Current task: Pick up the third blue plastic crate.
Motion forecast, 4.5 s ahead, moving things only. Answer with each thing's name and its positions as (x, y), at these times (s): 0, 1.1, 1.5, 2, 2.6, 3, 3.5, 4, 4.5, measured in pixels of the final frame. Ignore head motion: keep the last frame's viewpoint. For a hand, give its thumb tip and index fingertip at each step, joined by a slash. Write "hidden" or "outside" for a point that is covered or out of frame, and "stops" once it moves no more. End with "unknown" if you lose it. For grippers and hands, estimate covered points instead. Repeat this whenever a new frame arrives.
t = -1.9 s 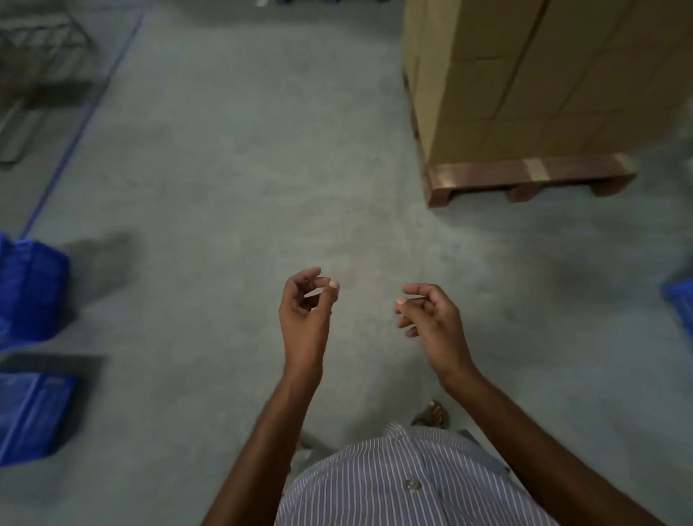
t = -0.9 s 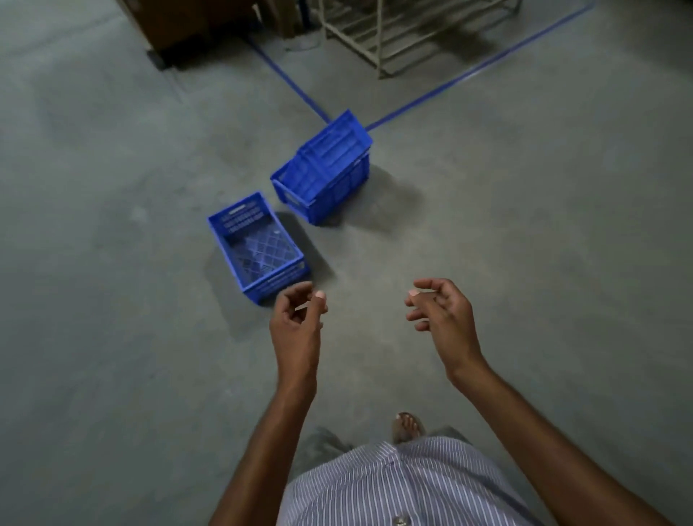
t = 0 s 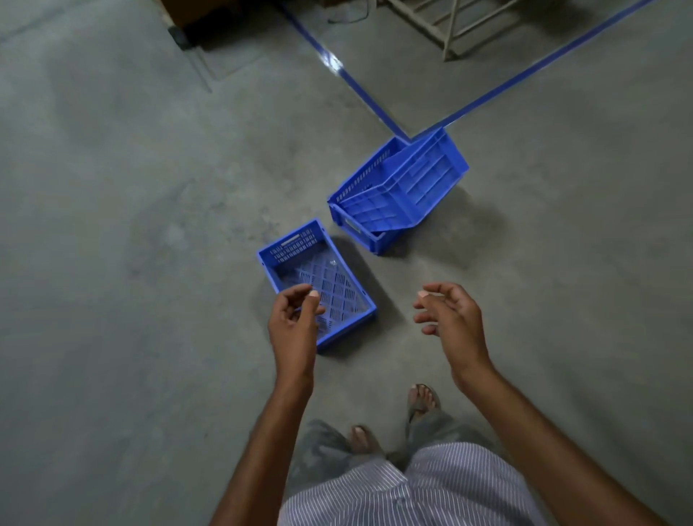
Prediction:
blue plastic crate: (318, 282) (318, 282) (318, 282) (324, 283) (333, 281) (336, 287) (336, 295) (331, 285) (337, 261)
left hand: (309, 292)/(308, 287) (231, 228)/(233, 225) (254, 249)/(257, 245) (261, 251)/(265, 248) (300, 254)/(306, 255) (317, 288)/(317, 282) (333, 307)/(333, 300) (328, 286)/(318, 281) (257, 205)/(242, 195)
right hand: (419, 293)/(421, 287) (267, 263)/(269, 259) (270, 286)/(277, 282) (268, 278)/(274, 277) (274, 298)/(274, 293) (260, 313)/(272, 300) (261, 323)/(281, 305) (294, 353)/(304, 346) (312, 383)/(314, 364)

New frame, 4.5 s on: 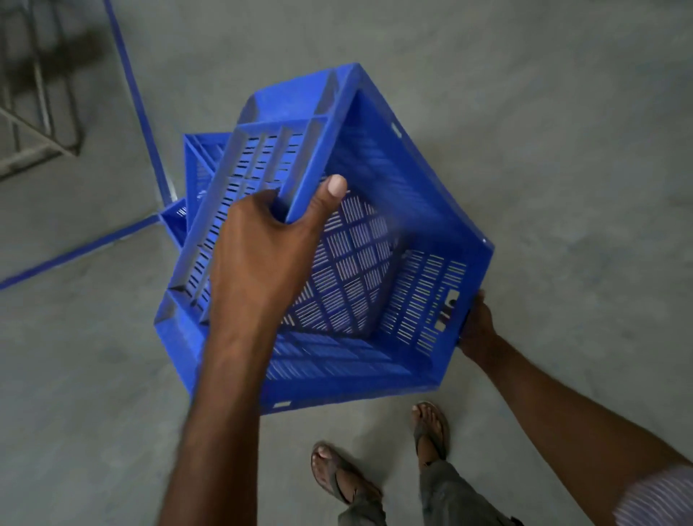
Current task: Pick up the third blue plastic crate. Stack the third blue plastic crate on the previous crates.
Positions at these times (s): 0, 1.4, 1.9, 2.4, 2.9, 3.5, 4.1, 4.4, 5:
blue plastic crate: (336, 249) (460, 242) (615, 224) outside outside outside outside outside outside
left hand: (339, 175)/(289, 237) (280, 105)/(275, 167) (582, 0)/(557, 62) outside outside outside outside outside outside
right hand: (483, 288)/(452, 296) outside outside outside outside outside outside outside outside

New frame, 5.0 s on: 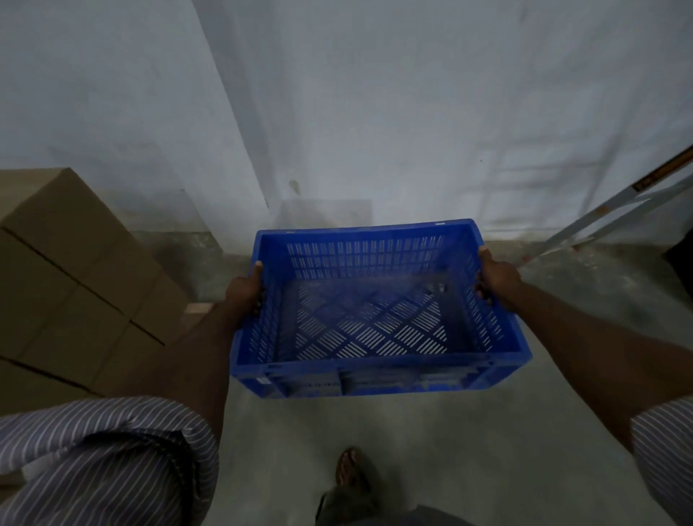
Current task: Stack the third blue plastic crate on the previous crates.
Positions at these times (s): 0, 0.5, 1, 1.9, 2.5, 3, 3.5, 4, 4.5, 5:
blue plastic crate: (374, 309) (363, 257) (373, 223) (371, 230) (375, 239) stops
left hand: (262, 262)/(263, 295) (291, 213)/(287, 234) (317, 197)/(316, 211) (313, 210)/(317, 223) (314, 221)/(319, 234) unknown
right hand: (483, 244)/(485, 263) (435, 206)/(432, 228) (426, 193)/(425, 204) (428, 202)/(427, 222) (424, 206)/(425, 222) unknown

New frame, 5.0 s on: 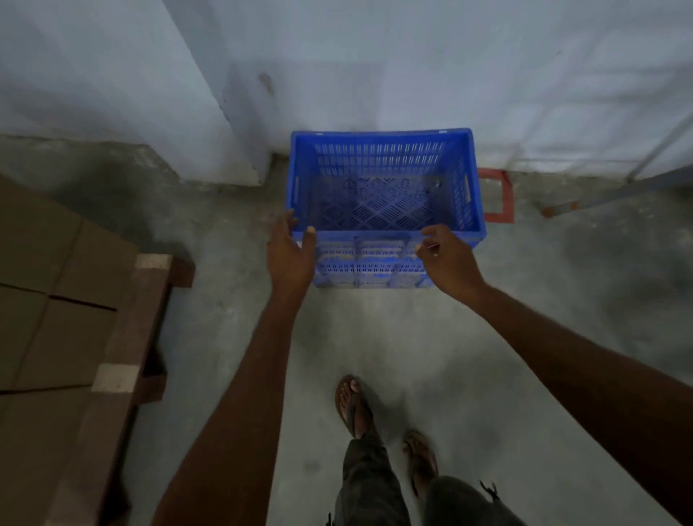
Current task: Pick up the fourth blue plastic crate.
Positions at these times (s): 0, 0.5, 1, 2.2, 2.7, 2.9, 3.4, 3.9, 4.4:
left hand: (308, 231)/(293, 221) (303, 469)/(281, 438) outside unknown
right hand: (420, 247)/(426, 234) (503, 426)/(496, 409) outside unknown

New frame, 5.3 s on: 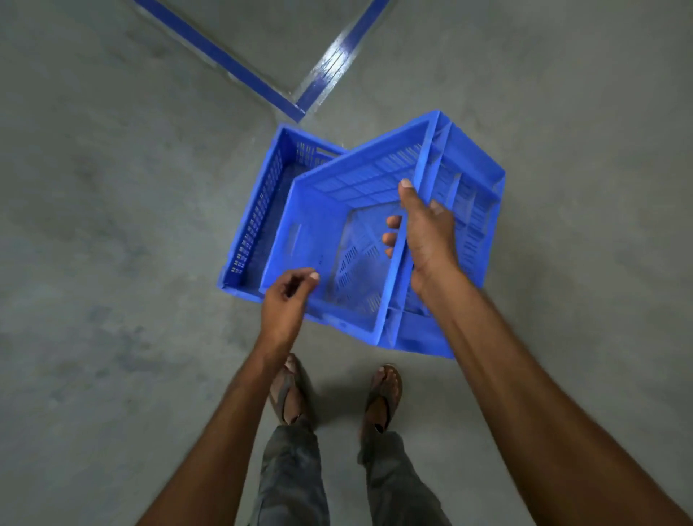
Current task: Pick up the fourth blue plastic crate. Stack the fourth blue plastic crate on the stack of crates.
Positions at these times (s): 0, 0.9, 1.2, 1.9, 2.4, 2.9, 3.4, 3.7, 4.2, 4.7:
blue plastic crate: (381, 233) outside outside outside outside outside outside outside outside outside
left hand: (317, 279)/(316, 275) (377, 68)/(431, 181) outside/(653, 44) outside unknown

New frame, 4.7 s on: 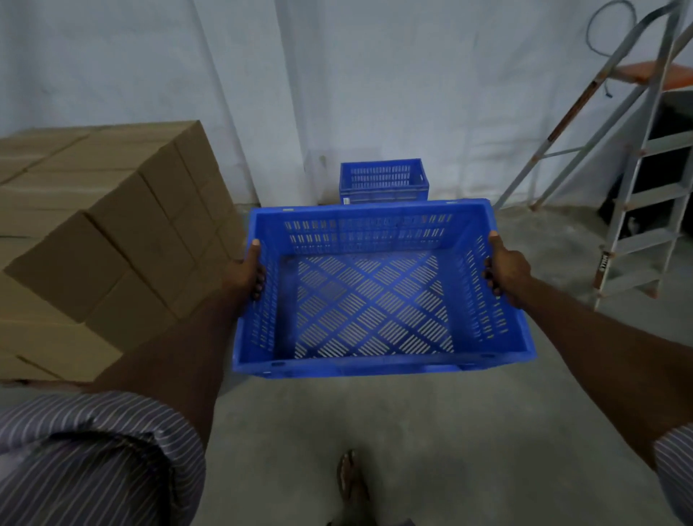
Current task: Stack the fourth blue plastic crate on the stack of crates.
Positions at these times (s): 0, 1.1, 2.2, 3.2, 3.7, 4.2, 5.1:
blue plastic crate: (377, 290) (389, 160) (375, 144) (380, 146) (383, 149) stops
left hand: (258, 241)/(262, 274) (330, 133)/(332, 148) (332, 136)/(336, 141) (338, 135)/(342, 145) (341, 138)/(344, 150) stops
right hand: (490, 231)/(484, 267) (443, 132)/(441, 142) (413, 129)/(412, 137) (418, 128)/(420, 138) (421, 131)/(424, 141) (423, 132)/(425, 142) (426, 135)/(430, 145)

